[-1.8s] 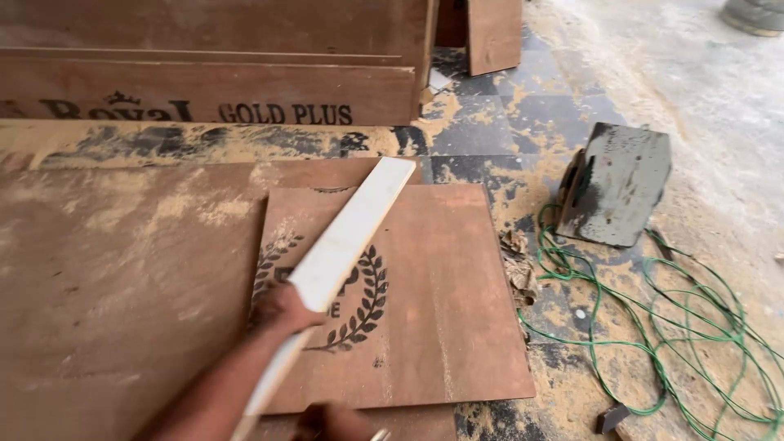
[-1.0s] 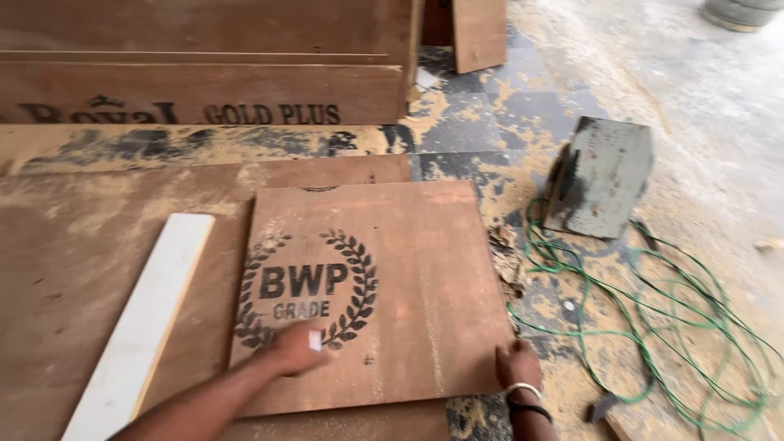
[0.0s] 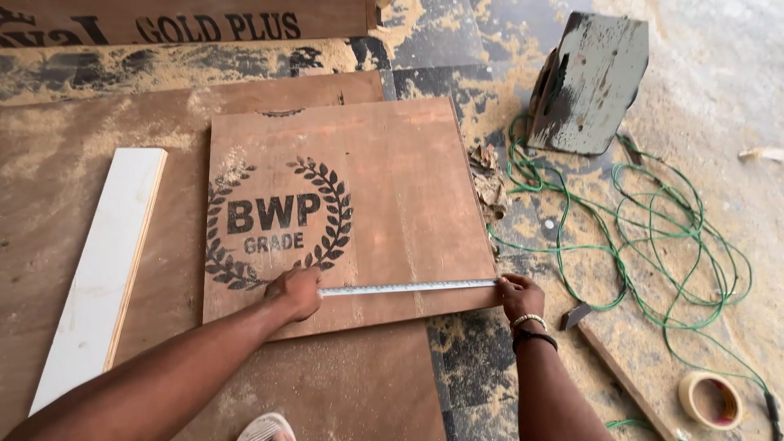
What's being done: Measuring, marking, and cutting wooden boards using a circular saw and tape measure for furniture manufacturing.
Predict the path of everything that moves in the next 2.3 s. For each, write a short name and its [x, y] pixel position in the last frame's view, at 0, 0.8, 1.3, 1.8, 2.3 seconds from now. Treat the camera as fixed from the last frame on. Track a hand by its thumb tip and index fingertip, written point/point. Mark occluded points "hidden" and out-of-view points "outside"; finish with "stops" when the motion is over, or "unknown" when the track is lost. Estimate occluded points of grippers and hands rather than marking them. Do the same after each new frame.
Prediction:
tape measure: [312, 293] [310, 305] [301, 163] [310, 135] [307, 131]
left hand: [311, 294]/[314, 289] [312, 300]/[309, 303] [298, 156]/[296, 164] [307, 132]/[306, 136] [308, 128]/[308, 129]
right hand: [501, 278]/[505, 276] [671, 138]/[641, 155] [381, 307]/[393, 252] [372, 319]/[384, 258] [375, 319]/[386, 261]

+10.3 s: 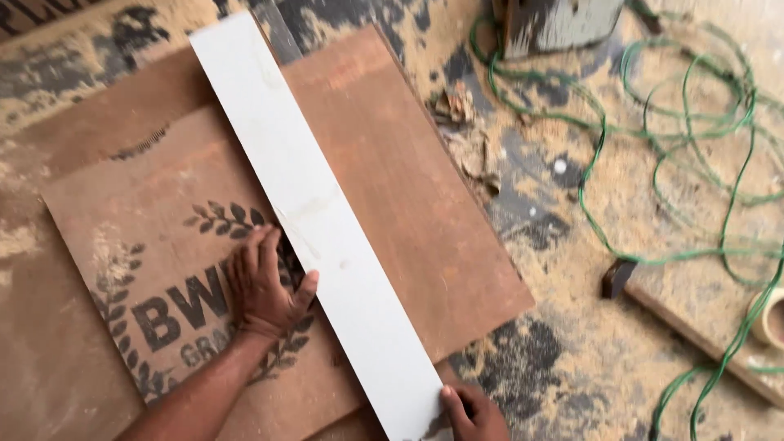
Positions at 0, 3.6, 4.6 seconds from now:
left hand: [321, 271]/[279, 228] [332, 179]/[255, 162] [324, 181]/[250, 160]

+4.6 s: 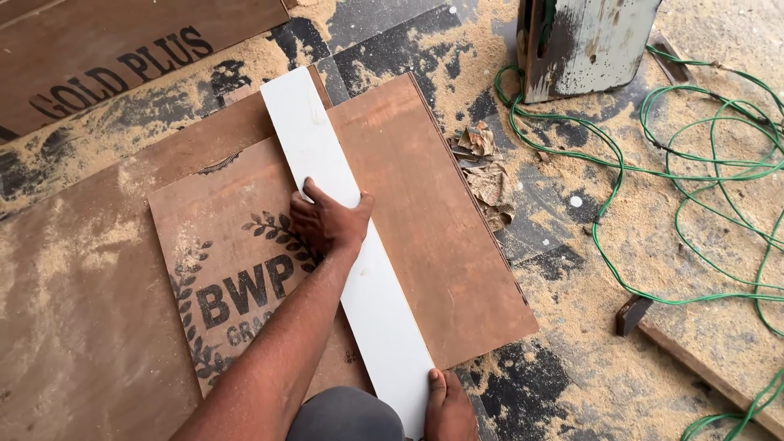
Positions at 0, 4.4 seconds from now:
white laminated wood strip: [356, 257] [347, 206]

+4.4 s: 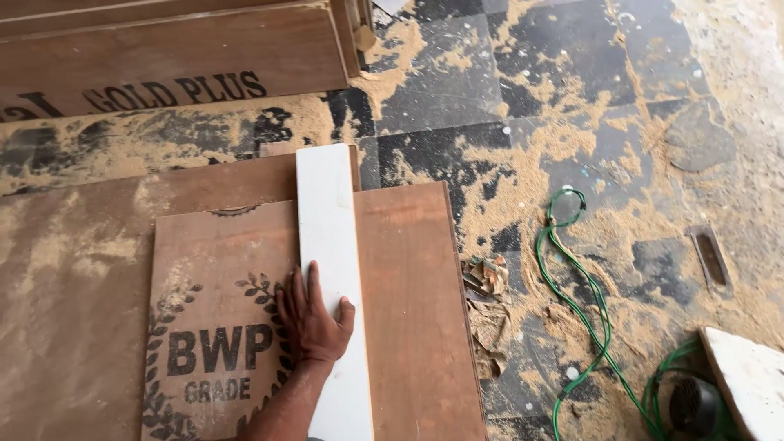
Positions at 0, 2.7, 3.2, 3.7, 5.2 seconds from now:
green circular saw: hidden hidden hidden [454, 433] [429, 311]
left hand: [344, 300]/[310, 263] [323, 303]/[309, 270] [325, 303]/[310, 271] stops

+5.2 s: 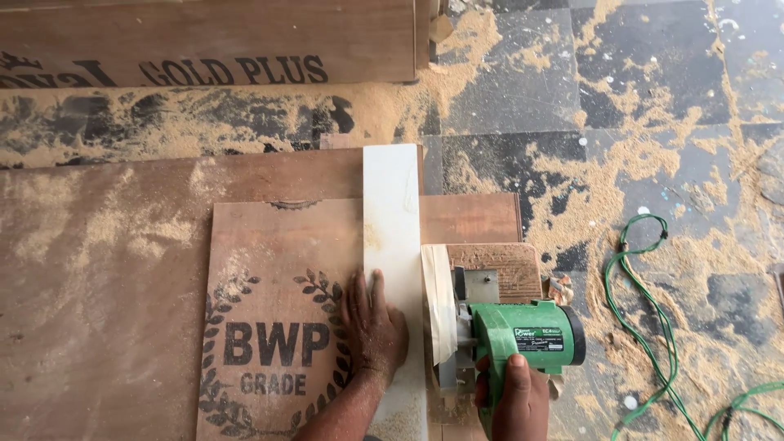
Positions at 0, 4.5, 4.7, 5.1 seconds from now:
white laminated wood strip: [397, 318] [46, 415] [27, 440] outside
green circular saw: [500, 331] outside stops
plywood board stamped BWP Grade: [361, 337] [361, 337] [361, 337] [311, 325]
left hand: [386, 305]/[372, 271] outside/[25, 440] unknown
right hand: [523, 352]/[485, 365] outside outside outside

